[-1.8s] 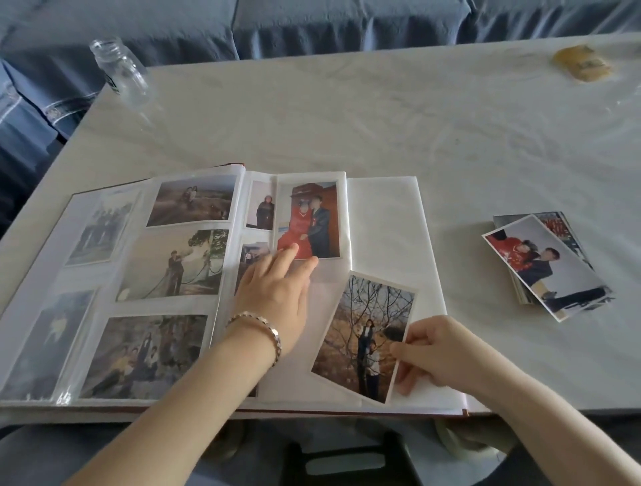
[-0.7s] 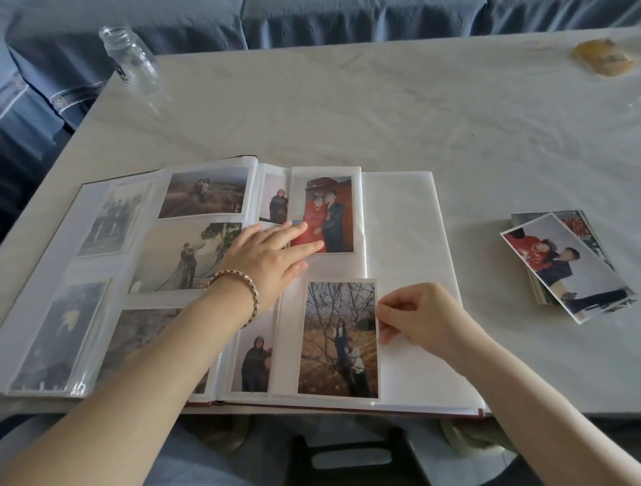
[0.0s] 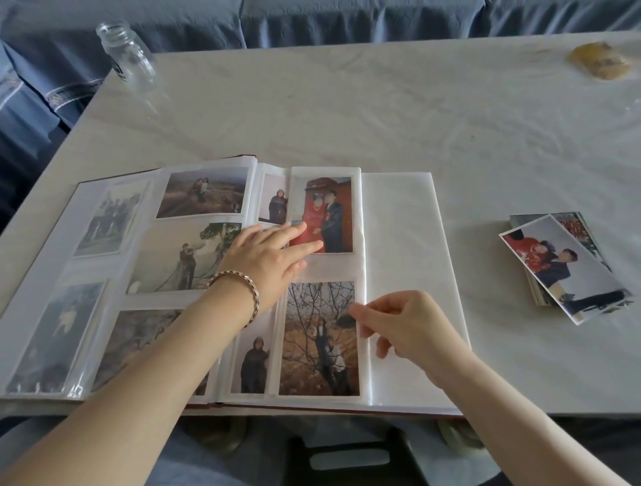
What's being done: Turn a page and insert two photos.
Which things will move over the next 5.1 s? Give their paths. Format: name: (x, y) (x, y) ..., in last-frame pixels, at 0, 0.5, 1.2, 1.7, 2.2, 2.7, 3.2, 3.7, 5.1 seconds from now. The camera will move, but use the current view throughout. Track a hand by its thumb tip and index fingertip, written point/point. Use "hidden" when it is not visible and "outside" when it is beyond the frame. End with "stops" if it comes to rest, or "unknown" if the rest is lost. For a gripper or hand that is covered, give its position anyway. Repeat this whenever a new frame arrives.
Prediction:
photo of people among bare trees: (319, 338) (316, 337) (333, 342) (407, 343) hidden hidden hidden hidden hidden
album page with clear pockets: (292, 282) (292, 282) (292, 283) (339, 284) (316, 276) (144, 273) (139, 277) stops
photo of couple in red dress and dark suit: (565, 269) (565, 269) (565, 269) (565, 269) (565, 269) (565, 269) (565, 269) (565, 269) (208, 193)
left hand: (303, 254)/(325, 230) (303, 251)/(325, 228) (299, 251)/(292, 257) (425, 247)/(421, 253) (324, 230)/(319, 245) (6, 232)/(2, 235) (192, 220)/(199, 192) (268, 214)/(273, 206) (194, 195)/(150, 161)
right hand: (345, 300)/(354, 326) (349, 309)/(351, 319) (360, 298)/(365, 284) (431, 254)/(419, 225) (406, 261)/(396, 223) (200, 292)/(183, 237) (198, 276)/(204, 271) (389, 271)/(373, 261) (296, 244)/(296, 227)

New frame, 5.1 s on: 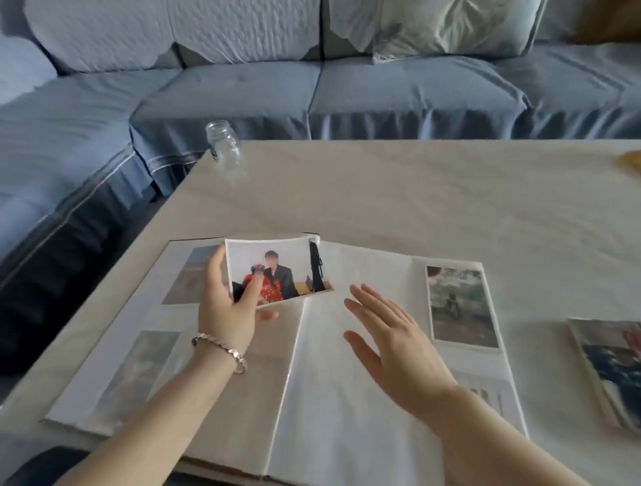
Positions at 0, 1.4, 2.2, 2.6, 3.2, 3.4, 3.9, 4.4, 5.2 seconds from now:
album page with clear pockets: (215, 336) (215, 336) (215, 336) (206, 316) (210, 318) (211, 318) (215, 326) stops
photo of couple in red dress and dark suit: (277, 270) (236, 261) (261, 261) (260, 248) (265, 250) (265, 250) (268, 259) stops
photo of group beside blue truck: (616, 366) (616, 366) (616, 366) (616, 366) (616, 366) (616, 366) (616, 366) (616, 366) (635, 361)
left hand: (266, 270)/(236, 240) (205, 261)/(209, 239) (238, 259)/(226, 251) (230, 237)/(217, 225) (227, 232)/(218, 204) (223, 230)/(213, 198) (274, 257)/(286, 233) (283, 263)/(276, 257) (403, 323)/(406, 327)
right hand: (348, 323)/(346, 305) (253, 332)/(254, 289) (257, 310)/(268, 306) (267, 333)/(281, 311) (266, 334)/(279, 312) (267, 335)/(280, 313) (270, 336)/(279, 317) (342, 340)/(332, 328) (606, 368)/(593, 363)

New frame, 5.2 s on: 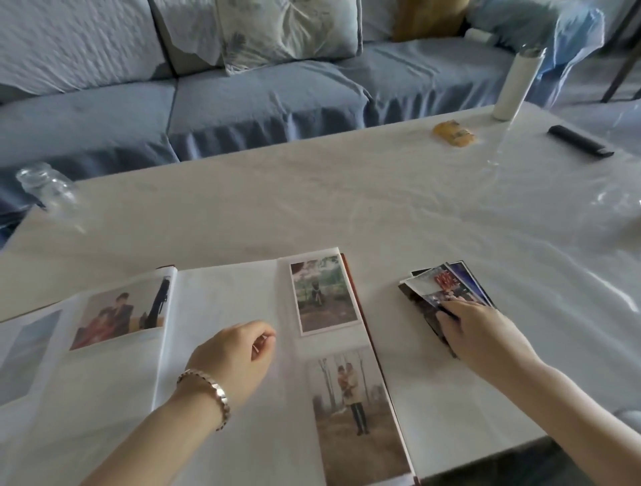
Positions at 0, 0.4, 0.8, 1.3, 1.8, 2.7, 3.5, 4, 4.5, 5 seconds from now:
album page with clear pockets: (75, 381) (75, 381) (75, 381) (75, 381) (75, 381) (75, 381) (75, 381) (57, 408) (44, 409) (64, 408)
photo of group beside blue truck: (446, 298) (326, 319) (94, 344) outside outside (62, 402) (88, 395) (81, 388) (75, 388) (100, 391)
left hand: (271, 330)/(279, 332) (287, 307)/(301, 321) (93, 355)/(53, 316) outside outside (0, 420)/(14, 390) (35, 396)/(35, 398) (21, 388)/outside (14, 384)/outside (59, 384)/(64, 358)
right hand: (441, 308)/(436, 306) (350, 328)/(325, 319) (205, 363)/(201, 338) (192, 318)/(146, 304) (190, 323)/(148, 307) (195, 322)/(146, 310) (189, 318)/(143, 310) (194, 319)/(142, 310) stops

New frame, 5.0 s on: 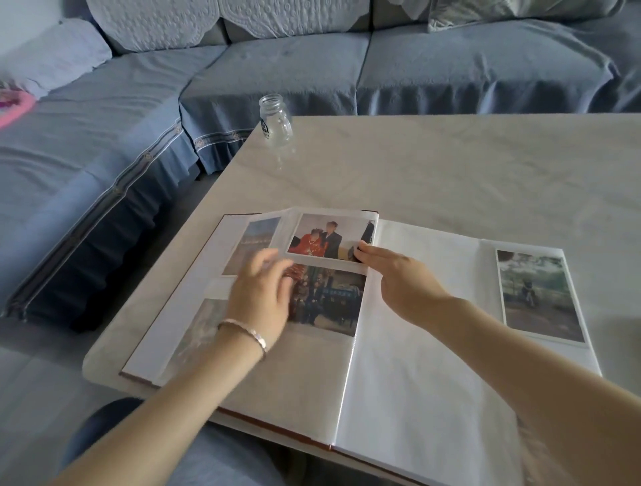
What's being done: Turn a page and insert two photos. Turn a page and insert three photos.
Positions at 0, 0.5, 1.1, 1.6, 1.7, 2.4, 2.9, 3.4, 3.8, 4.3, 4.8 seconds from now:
photo of children in colorful clothes: hidden hidden outside outside outside (265, 284) (193, 307) (204, 359) (229, 361) (263, 370) (286, 378)
left hand: (292, 279)/(294, 260) (330, 288)/(308, 266) (510, 325)/(511, 327) (493, 331)/(512, 345) (505, 313)/(509, 333) (239, 285)/(211, 242) (161, 318)/(141, 275) (178, 356)/(169, 313) (184, 341)/(194, 313) (217, 345)/(220, 334) (250, 351)/(239, 335)
right hand: (395, 271)/(352, 243) (393, 278)/(353, 255) outside outside outside (355, 283)/(344, 252) (341, 280)/(333, 256) stops

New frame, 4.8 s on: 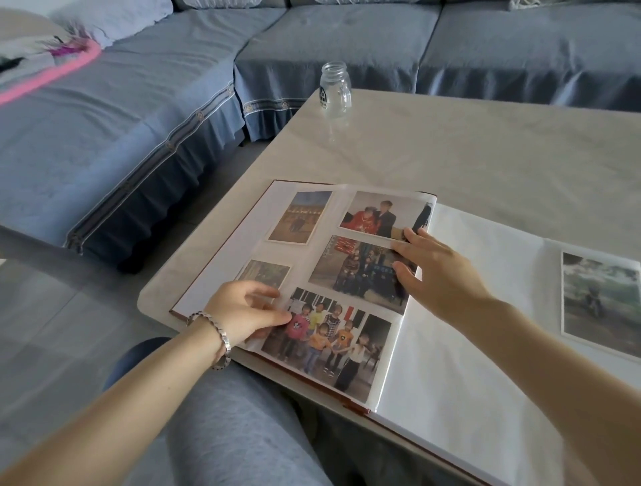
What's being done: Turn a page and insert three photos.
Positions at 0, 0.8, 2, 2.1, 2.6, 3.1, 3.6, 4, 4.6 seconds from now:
photo of group in red and dark clothes: outside outside outside outside outside outside outside (592, 404) outside
left hand: (295, 311)/(285, 294) (284, 286)/(275, 290) (394, 350)/(395, 293) (374, 331)/(363, 276) (494, 308)/(486, 307) (565, 340)/(564, 331) outside (623, 351)/(611, 350) (489, 321)/(460, 289)
right hand: (396, 257)/(388, 234) (393, 253)/(386, 233) (395, 257)/(386, 234) (395, 256)/(387, 232) (567, 354)/(548, 340) outside outside outside outside

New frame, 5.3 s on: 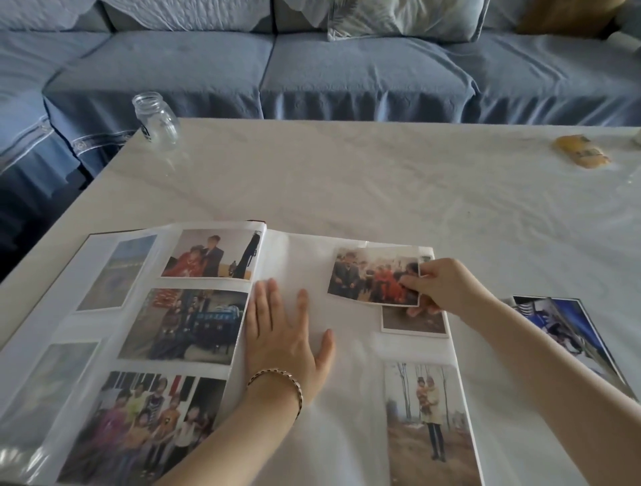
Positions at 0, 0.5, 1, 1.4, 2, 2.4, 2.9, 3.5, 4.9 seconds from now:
photo of group in red and dark clothes: (375, 276) (331, 270) (307, 268) stops
photo of children in pale clothes: (561, 341) (561, 341) (561, 341) (561, 341) (561, 341) (540, 342) (461, 319) (359, 389) (360, 342)
left hand: (323, 334)/(295, 310) (323, 325)/(296, 295) (324, 332)/(300, 311) (325, 322)/(300, 293) (319, 331)/(326, 311) (331, 329)/(335, 294) (439, 321)/(428, 335) (402, 336)/(394, 330) (322, 359)/(281, 328)
right hand: (401, 281)/(404, 291) (369, 271)/(368, 271) (345, 273)/(345, 273) (343, 263)/(349, 266) (439, 287)/(437, 271) (505, 337)/(512, 327) (470, 343)/(453, 312) (388, 348)/(393, 349) (393, 344)/(397, 354)

